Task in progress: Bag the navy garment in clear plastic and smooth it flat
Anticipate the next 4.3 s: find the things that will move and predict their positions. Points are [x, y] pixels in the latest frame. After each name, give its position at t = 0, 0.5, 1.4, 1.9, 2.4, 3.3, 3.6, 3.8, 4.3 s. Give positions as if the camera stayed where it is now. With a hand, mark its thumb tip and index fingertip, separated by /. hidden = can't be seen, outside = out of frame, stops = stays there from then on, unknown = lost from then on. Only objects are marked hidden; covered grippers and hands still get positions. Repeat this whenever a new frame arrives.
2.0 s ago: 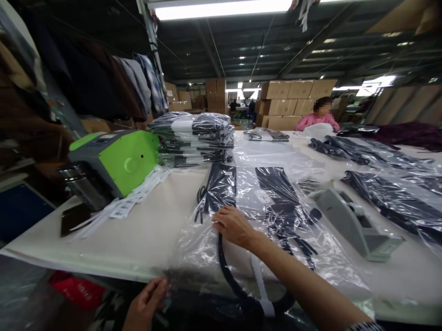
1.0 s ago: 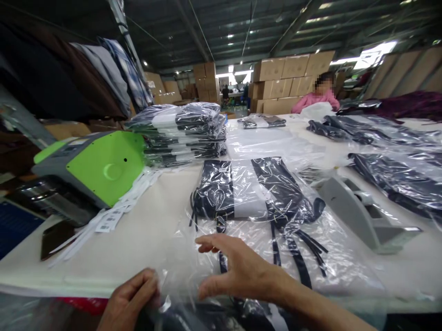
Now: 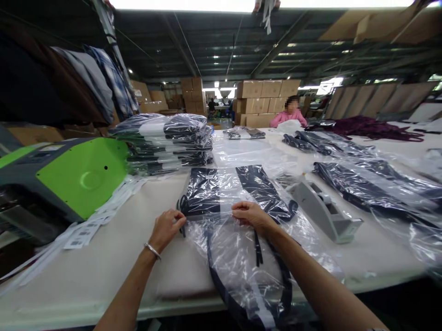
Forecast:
left hand: [185, 217]/[184, 221] [184, 216]/[180, 224] [224, 227]/[226, 221] [226, 230]/[228, 221] [225, 230]/[228, 220] [225, 231]/[229, 221] stops
right hand: [233, 213]/[234, 209] [230, 207]/[231, 207] [235, 213]/[232, 210] [288, 194]/[286, 193] [345, 211]/[345, 217] [368, 242]/[375, 248] [268, 217]/[270, 223] [229, 213]/[234, 218] [229, 217]/[238, 209]

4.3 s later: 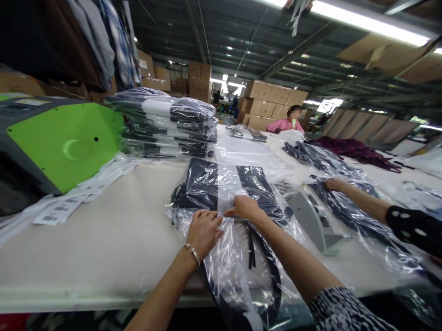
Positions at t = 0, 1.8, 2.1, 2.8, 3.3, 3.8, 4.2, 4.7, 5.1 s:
navy garment in clear plastic bag: [227, 216] [229, 205] [228, 221] [223, 226] [222, 225] [225, 229] [224, 227] [226, 226] [223, 224]
right hand: [225, 215]/[234, 207] [273, 227]/[277, 220] [276, 233]/[277, 231] [203, 233]/[203, 239] [196, 228]/[195, 235] [191, 223]/[180, 239] [190, 233]/[189, 237] [232, 247]/[227, 236] [297, 306]/[279, 294]

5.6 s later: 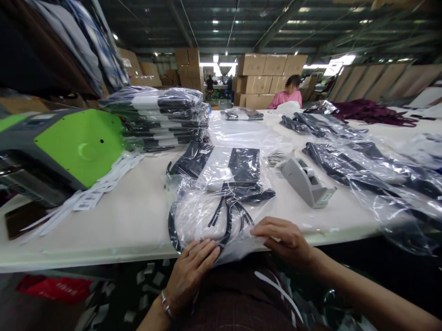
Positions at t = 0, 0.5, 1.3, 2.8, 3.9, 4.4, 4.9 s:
left hand: [205, 261]/[219, 251] [204, 251]/[208, 257] [218, 184]/[220, 188] [213, 184]/[212, 186] [211, 186]/[213, 186] stops
right hand: [258, 238]/[250, 234] [228, 190]/[229, 196] [232, 191]/[234, 196] [329, 179]/[328, 186] [304, 197]/[300, 201] [215, 192]/[217, 187] [216, 183]/[219, 178]

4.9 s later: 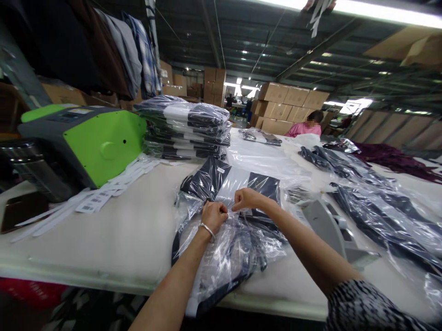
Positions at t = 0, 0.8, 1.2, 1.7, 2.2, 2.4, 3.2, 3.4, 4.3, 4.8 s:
left hand: [225, 215]/[227, 213] [216, 240]/[216, 235] [222, 239]/[217, 243] [220, 238]/[215, 242] [218, 238]/[216, 242] [219, 238]/[218, 242] [220, 240]/[219, 241] [220, 240]/[219, 240] [203, 207]/[200, 195] [203, 202]/[199, 191]
right hand: [232, 211]/[235, 206] [244, 204]/[246, 206] [364, 235]/[368, 241] [378, 244]/[378, 248] [378, 284]/[390, 295] [360, 273]/[364, 282] [228, 218]/[228, 208] [216, 201]/[218, 188] [209, 200]/[213, 187] [232, 184]/[231, 176]

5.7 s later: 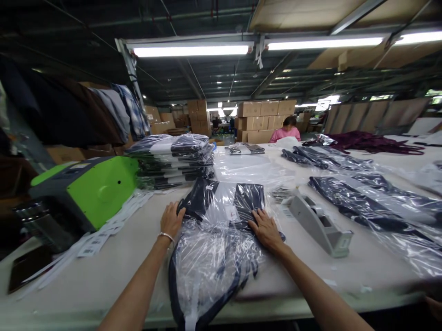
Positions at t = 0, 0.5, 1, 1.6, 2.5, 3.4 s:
left hand: [183, 210]/[179, 204] [167, 224]/[166, 224] [181, 206]/[175, 216] [188, 207]/[186, 195] [198, 207]/[196, 204] [193, 199]/[190, 204]
right hand: [250, 222]/[253, 212] [250, 222]/[253, 212] [251, 223]/[254, 214] [252, 225]/[254, 215] [251, 221]/[254, 213] [256, 208]/[261, 210]

